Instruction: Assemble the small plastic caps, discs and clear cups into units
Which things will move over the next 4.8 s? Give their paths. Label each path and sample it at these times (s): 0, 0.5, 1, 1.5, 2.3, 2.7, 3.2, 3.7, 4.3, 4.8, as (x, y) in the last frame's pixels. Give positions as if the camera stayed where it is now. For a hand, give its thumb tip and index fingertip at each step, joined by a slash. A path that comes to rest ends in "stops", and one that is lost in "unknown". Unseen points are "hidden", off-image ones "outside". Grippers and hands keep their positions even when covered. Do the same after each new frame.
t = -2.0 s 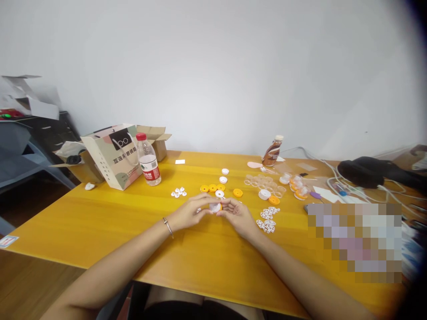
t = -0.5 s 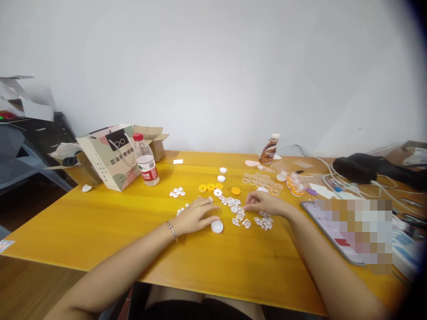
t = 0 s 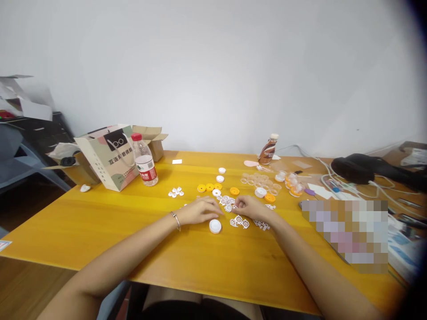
small white patterned piece: (234, 206) (232, 198) (219, 202) (216, 202) (215, 200) (214, 205) (213, 203) (214, 205) (217, 197) (219, 198)
left hand: (219, 217)/(226, 216) (232, 222)/(234, 224) (210, 202)/(208, 200) (214, 202)/(215, 199) (214, 201)/(212, 198) (213, 207)/(221, 200) (210, 204)/(215, 201) (214, 207)/(217, 203) (213, 199)/(216, 195) (209, 201)/(211, 200)
right hand: (232, 210)/(236, 209) (231, 201)/(233, 201) (220, 200)/(220, 200) (219, 201)/(215, 202) (218, 203)/(216, 203) (217, 204)/(216, 205) (218, 207)/(216, 204) (218, 204)/(217, 207) (222, 198)/(223, 198) (223, 197)/(224, 192)

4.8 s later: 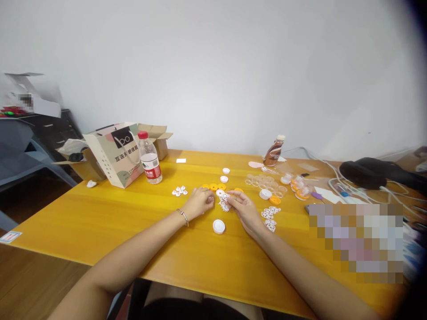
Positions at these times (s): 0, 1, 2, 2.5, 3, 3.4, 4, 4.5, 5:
white round plastic housing: (219, 227) (219, 227) (219, 226) (218, 226) (219, 221) (226, 221) (226, 213) (224, 207) (221, 209)
small white patterned piece: (223, 198) (219, 203) (218, 216) (218, 222) (218, 218) hidden hidden hidden hidden
clear plastic cup: hidden hidden hidden hidden hidden hidden (236, 175) (219, 197) (218, 205)
left hand: (213, 201)/(215, 200) (217, 204)/(224, 202) (219, 218)/(222, 215) (220, 226)/(219, 225) (222, 222)/(221, 220) (239, 185)/(239, 176) (237, 174)/(236, 169) (218, 202)/(220, 193) (218, 208)/(220, 201)
right hand: (228, 197)/(228, 193) (223, 205)/(222, 200) (222, 239)/(220, 218) (219, 235)/(221, 223) (219, 228)/(221, 220) (232, 232)/(225, 216) (230, 224)/(223, 209) (224, 212)/(219, 203) (221, 215)/(215, 208)

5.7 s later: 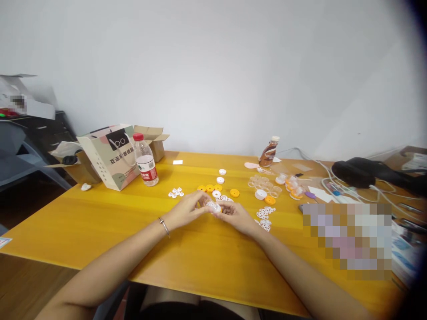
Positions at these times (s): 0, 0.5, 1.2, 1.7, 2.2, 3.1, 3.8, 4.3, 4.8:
white round plastic housing: (214, 208) (214, 209) (223, 199) (291, 183) (288, 181) (281, 178) stops
clear plastic cup: (212, 206) (212, 207) (224, 197) (291, 181) (288, 180) (281, 177) stops
orange plastic disc: (202, 188) (202, 188) (202, 188) (202, 188) (202, 188) (202, 188) (202, 190) (219, 203) (218, 202)
left hand: (210, 207)/(213, 198) (210, 210)/(212, 201) (214, 212)/(218, 198) (204, 201)/(207, 199) (191, 185)/(193, 186) (172, 192)/(172, 192) (201, 191)/(201, 191) (201, 198)/(202, 194) (175, 192)/(176, 194)
right hand: (214, 213)/(209, 209) (214, 215)/(209, 210) (226, 204)/(225, 197) (287, 180)/(295, 180) unknown

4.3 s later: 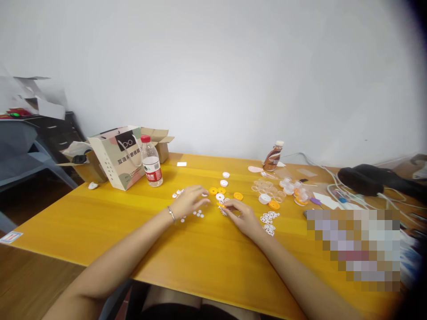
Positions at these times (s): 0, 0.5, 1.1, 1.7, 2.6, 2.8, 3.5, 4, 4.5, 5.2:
orange plastic disc: (223, 205) (222, 205) (219, 215) (220, 219) (218, 224) (218, 214) (239, 195) (238, 198) (233, 199) (229, 201)
white round plastic cap: (223, 183) (223, 183) (223, 183) (223, 183) (223, 183) (223, 183) (223, 183) (225, 182) (217, 224) (222, 223)
left hand: (205, 200)/(207, 196) (180, 193)/(180, 195) (209, 203)/(209, 204) (210, 208)/(212, 209) (219, 220)/(220, 222) (217, 213)/(218, 213) (216, 197)/(220, 193) (226, 184)/(227, 183) (220, 230)/(222, 219) (188, 204)/(189, 205)
right hand: (225, 209)/(222, 208) (228, 207)/(225, 205) (227, 217)/(223, 220) (228, 222)/(223, 226) (223, 224)/(221, 227) (222, 215)/(221, 214) (239, 197)/(240, 192) (235, 202)/(238, 194) (231, 204)/(233, 195) (228, 205)/(230, 197)

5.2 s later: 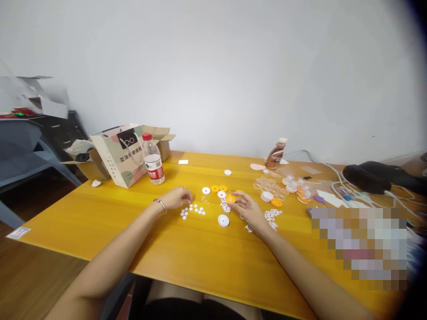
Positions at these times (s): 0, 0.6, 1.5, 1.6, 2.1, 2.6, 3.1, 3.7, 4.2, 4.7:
orange plastic disc: (231, 199) (228, 201) (221, 207) (221, 208) (225, 205) (223, 206) (221, 209) (217, 213) (215, 215) (231, 197)
tiny white plastic disc: hidden hidden (218, 209) (219, 209) (224, 208) (223, 209) (221, 213) (216, 215) (214, 217) (230, 199)
left hand: (190, 202)/(191, 203) (191, 209)/(192, 210) (219, 209)/(217, 210) (220, 210)/(216, 211) (205, 213)/(203, 211) (202, 211)/(203, 214) (210, 205)/(213, 205) (214, 207)/(216, 210) (215, 209)/(213, 206) (224, 228)/(227, 212)
right hand: (230, 203)/(232, 195) (228, 205)/(230, 196) (220, 211)/(221, 202) (220, 211)/(220, 203) (225, 206)/(227, 199) (224, 208)/(225, 201) (221, 211)/(221, 204) (216, 216)/(217, 207) (216, 218)/(215, 210) (232, 202)/(233, 193)

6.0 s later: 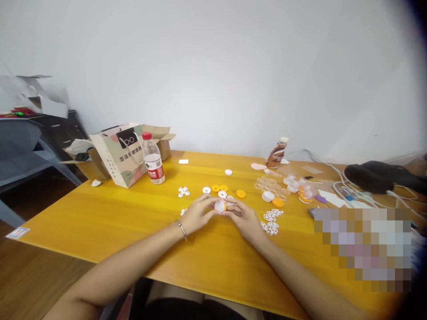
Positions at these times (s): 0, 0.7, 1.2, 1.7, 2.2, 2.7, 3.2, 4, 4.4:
orange plastic disc: (224, 205) (224, 207) (221, 209) (220, 209) (221, 210) (221, 210) (226, 204) (221, 207) (218, 212)
left hand: (220, 212)/(224, 201) (218, 214)/(223, 201) (218, 210)/(220, 204) (217, 212)/(221, 206) (217, 215)/(220, 207) (214, 212)/(224, 203) (217, 213)/(224, 201) (219, 214)/(223, 202) (218, 219)/(222, 210)
right hand: (224, 211)/(223, 201) (225, 212)/(221, 200) (221, 214)/(219, 202) (220, 214)/(217, 207) (220, 216)/(216, 205) (221, 213)/(217, 204) (225, 211)/(224, 202) (227, 207)/(222, 206) (236, 198)/(231, 200)

